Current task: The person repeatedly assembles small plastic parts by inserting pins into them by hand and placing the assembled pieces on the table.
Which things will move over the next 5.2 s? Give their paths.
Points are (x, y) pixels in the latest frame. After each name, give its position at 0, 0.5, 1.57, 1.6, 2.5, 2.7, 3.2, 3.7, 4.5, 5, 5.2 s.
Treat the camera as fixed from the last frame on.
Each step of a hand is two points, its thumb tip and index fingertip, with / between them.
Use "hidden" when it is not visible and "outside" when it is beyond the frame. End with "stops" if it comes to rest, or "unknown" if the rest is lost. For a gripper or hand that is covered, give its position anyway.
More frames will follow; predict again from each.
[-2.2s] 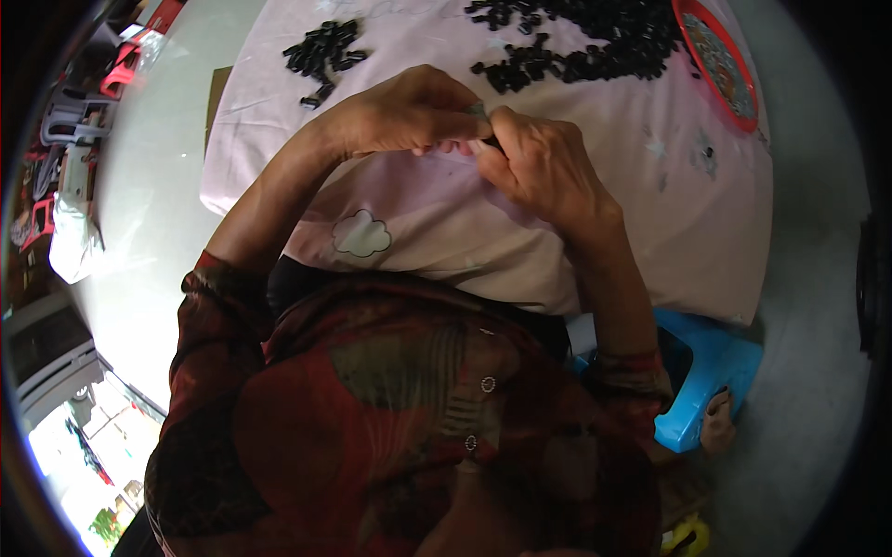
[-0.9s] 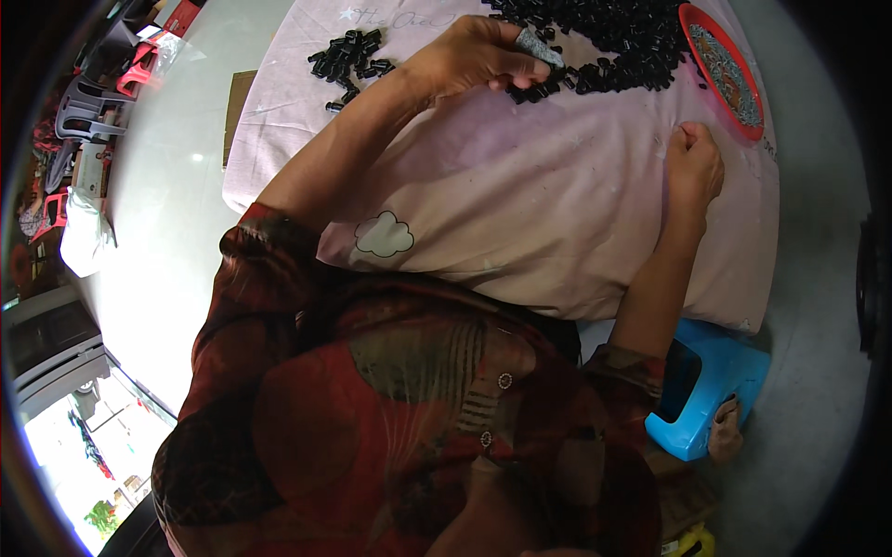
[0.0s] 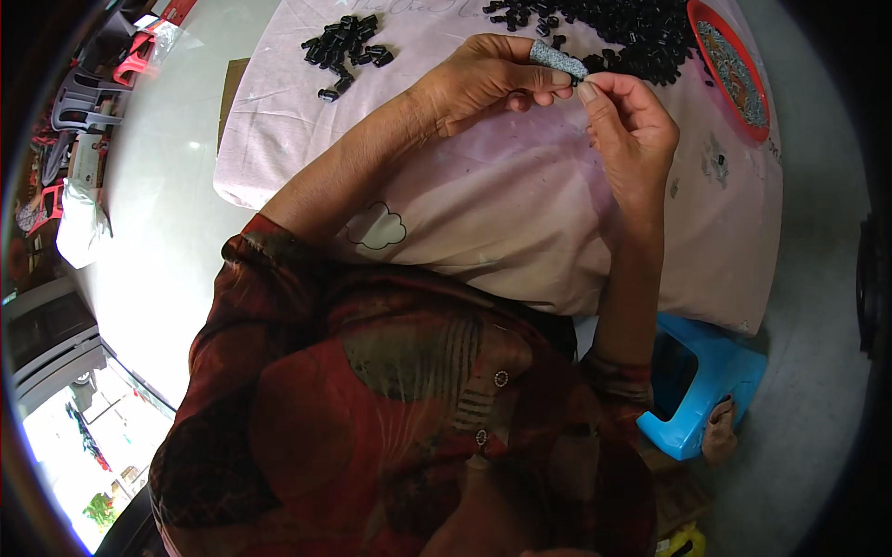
small black plastic part: (576, 81) (572, 83) (627, 97) (627, 98) (605, 103) (608, 107) (623, 110) (626, 104) (636, 85) (605, 82) (601, 84)
small black plastic part: hidden hidden hidden hidden hidden hidden hidden hidden (594, 79) (588, 61) (593, 68)
left hand: (563, 80)/(568, 78) (558, 78)/(566, 76) (547, 44)/(542, 40) (547, 41)/(542, 39) (520, 29)/(527, 29) (521, 21)/(534, 21) (576, 87)/(563, 65) (594, 55)/(596, 43) (589, 72)/(593, 78) (579, 54)/(591, 59) (584, 61)/(590, 62)
right hand: (588, 88)/(588, 79) (584, 92)/(585, 85) (627, 104)/(628, 91) (628, 103)/(630, 90) (610, 106)/(611, 97) (609, 110)/(610, 102) (628, 115)/(630, 107) (627, 109)/(632, 102) (644, 90)/(649, 83) (607, 93)/(613, 83) (603, 95)/(608, 82)

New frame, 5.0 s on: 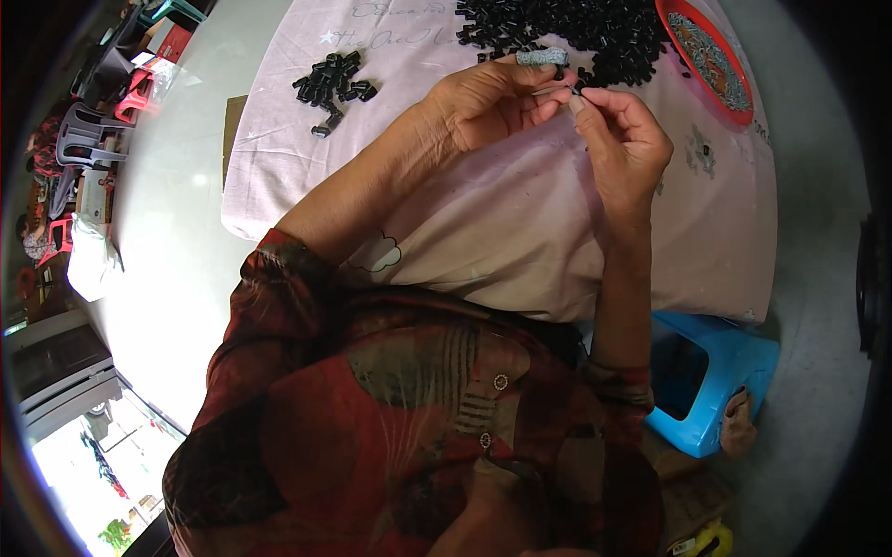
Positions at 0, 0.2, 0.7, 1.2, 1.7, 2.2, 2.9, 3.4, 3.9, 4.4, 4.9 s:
small black plastic part: (577, 92) (573, 94) (572, 93) (520, 98) (493, 129) (470, 155) hidden hidden hidden hidden hidden
small black plastic part: (559, 74) (565, 80) (567, 84) (522, 87) hidden hidden hidden hidden hidden hidden hidden
left hand: (550, 68)/(562, 71) (555, 74)/(562, 74) (558, 81)/(553, 82) (512, 86)/(507, 82) (482, 114)/(480, 106) (462, 145)/(460, 136) (337, 80)/(345, 64) (503, 104)/(510, 75) (559, 75)/(563, 62) (543, 50)/(537, 63) (529, 48)/(529, 62)
right hand: (580, 103)/(584, 91) (576, 104)/(580, 91) (574, 100)/(580, 87) (510, 108)/(519, 64) (479, 133)/(499, 124) (454, 158)/(476, 152) (648, 112)/(656, 115) (697, 147)/(700, 144) (669, 129)/(668, 128) (652, 127)/(655, 118) (662, 99)/(662, 93)

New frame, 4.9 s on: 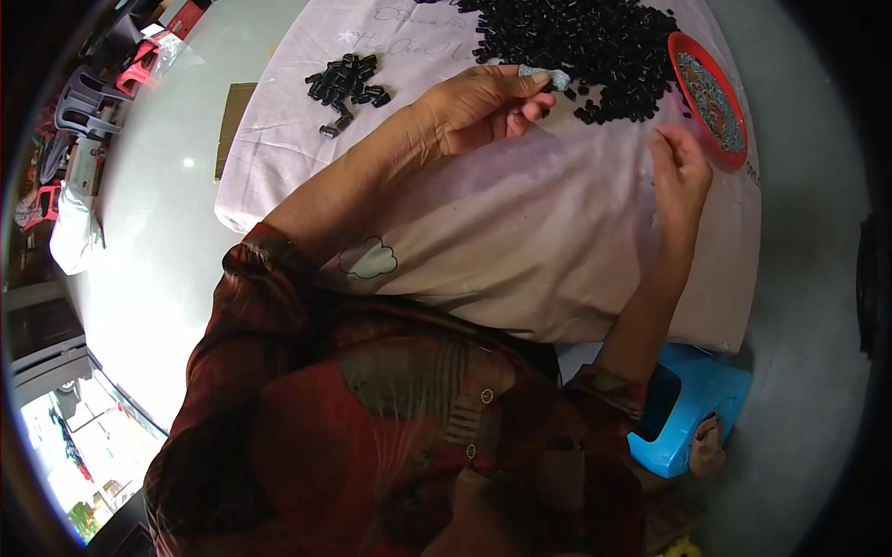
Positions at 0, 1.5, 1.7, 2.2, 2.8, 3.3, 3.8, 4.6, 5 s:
small black plastic part: (549, 85) (631, 115) (632, 118) (616, 113) (581, 111) (568, 115) (557, 120) hidden hidden
small black plastic part: hidden hidden hidden hidden (558, 108) (552, 108) (541, 116) hidden hidden
thin metal pin: hidden hidden hidden hidden (569, 113) (560, 116) (550, 119) hidden hidden
left hand: (545, 75)/(542, 89) (523, 67)/(525, 66) (540, 99)/(544, 87) (550, 119)/(547, 106) (556, 105)/(554, 104) (542, 99)/(546, 100) (542, 105)/(551, 103) (544, 77)/(543, 70) (545, 80)/(549, 77)
right hand: (663, 136)/(663, 130) (622, 125)/(626, 103) (633, 119)/(638, 108) (617, 115)/(618, 114) (590, 116)/(590, 105) (579, 118)/(579, 109) (569, 118)/(565, 116) (629, 114)/(628, 113) (611, 117)/(609, 113)

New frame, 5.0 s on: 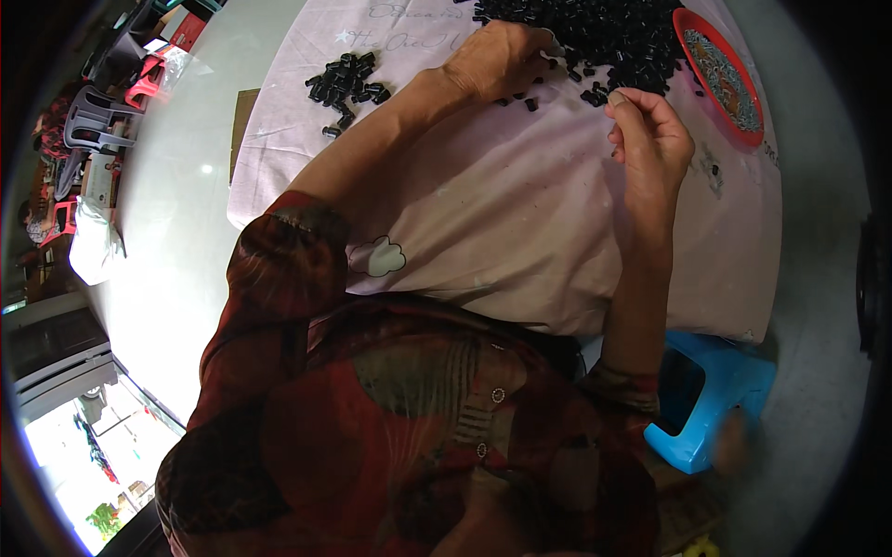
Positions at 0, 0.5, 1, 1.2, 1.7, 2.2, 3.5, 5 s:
small black plastic part: hidden (597, 88) (585, 85) (596, 87) (574, 99) (567, 94) (506, 162) hidden
small black plastic part: hidden (583, 97) (563, 73) (561, 76) (553, 94) (558, 88) (499, 158) hidden
thin metal pin: hidden hidden (572, 83) (570, 87) (564, 99) hidden hidden hidden
left hand: (548, 66)/(553, 62) (572, 88)/(581, 96) (551, 65)/(567, 79) (558, 69)/(564, 77) (551, 82)/(552, 90) (556, 79)/(555, 87) (502, 154)/(483, 164) (559, 70)/(550, 74)
right hand: (617, 98)/(615, 95) (604, 86)/(605, 80) (592, 92)/(595, 82) (604, 92)/(604, 81) (580, 102)/(578, 91) (572, 100)/(576, 92) (493, 166)/(514, 162) (693, 149)/(701, 143)

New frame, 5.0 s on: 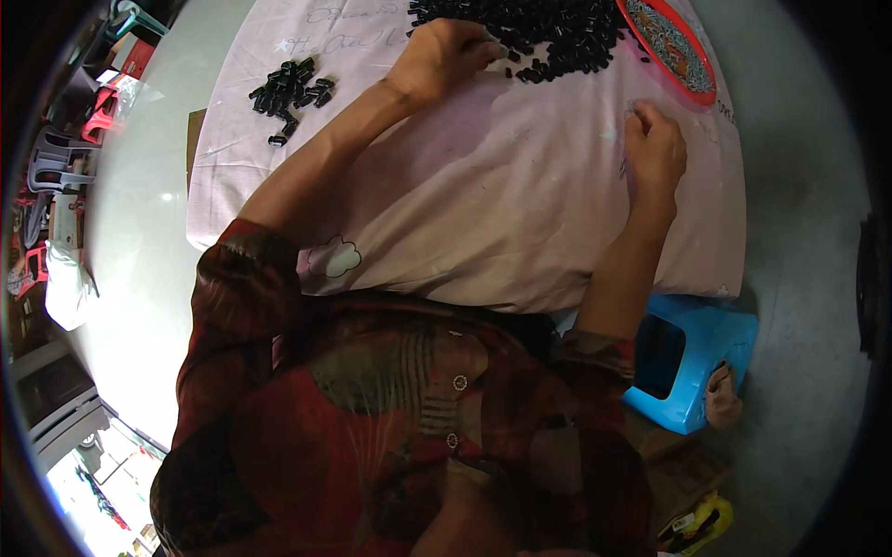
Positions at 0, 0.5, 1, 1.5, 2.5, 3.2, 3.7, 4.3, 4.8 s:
small black plastic part: hidden (500, 73) (528, 96) (523, 87) (511, 68) (517, 74) (520, 75) (521, 94) (569, 90)
left hand: (495, 53)/(487, 58) (488, 68)/(495, 63) (519, 95)/(526, 95) (520, 99)/(521, 98) (497, 64)/(505, 75) (500, 70)/(513, 66) (504, 70)/(511, 68) (510, 88)/(515, 86) (519, 59)/(521, 48)
right hand: (642, 114)/(649, 107) (618, 94)/(624, 87) (533, 82)/(528, 75) (538, 80)/(535, 72) (529, 88)/(528, 74) (534, 83)/(536, 70) (534, 82)/(538, 71) (528, 96)/(519, 74) (566, 93)/(568, 84)

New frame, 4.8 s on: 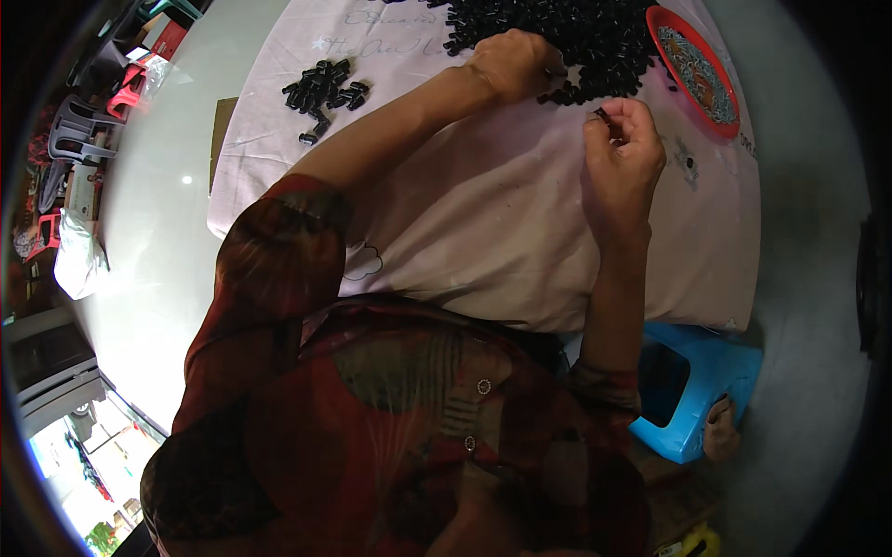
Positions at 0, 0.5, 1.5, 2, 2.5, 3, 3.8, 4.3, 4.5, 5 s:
small black plastic part: (601, 114) (596, 95) (566, 96) (550, 105) (527, 125) (544, 122) (512, 148) (494, 164) (495, 166) hidden
small black plastic part: hidden (572, 82) (553, 79) (556, 94) (523, 123) (537, 120) hidden hidden hidden hidden
left hand: (554, 78)/(557, 68) (564, 78)/(564, 83) (539, 71)/(550, 86) (541, 85)/(538, 100) (527, 110)/(520, 121) (528, 107)/(528, 118) (511, 150)/(491, 159) (488, 158)/(471, 168) (482, 160)/(464, 170) (353, 95)/(356, 81)
right hand: (597, 116)/(600, 108) (600, 100)/(601, 89) (570, 106)/(575, 94) (550, 116)/(560, 87) (523, 136)/(527, 98) (530, 135)/(528, 97) (502, 161)/(517, 140) (479, 169)/(502, 165) (477, 170)/(501, 166) (669, 130)/(677, 126)

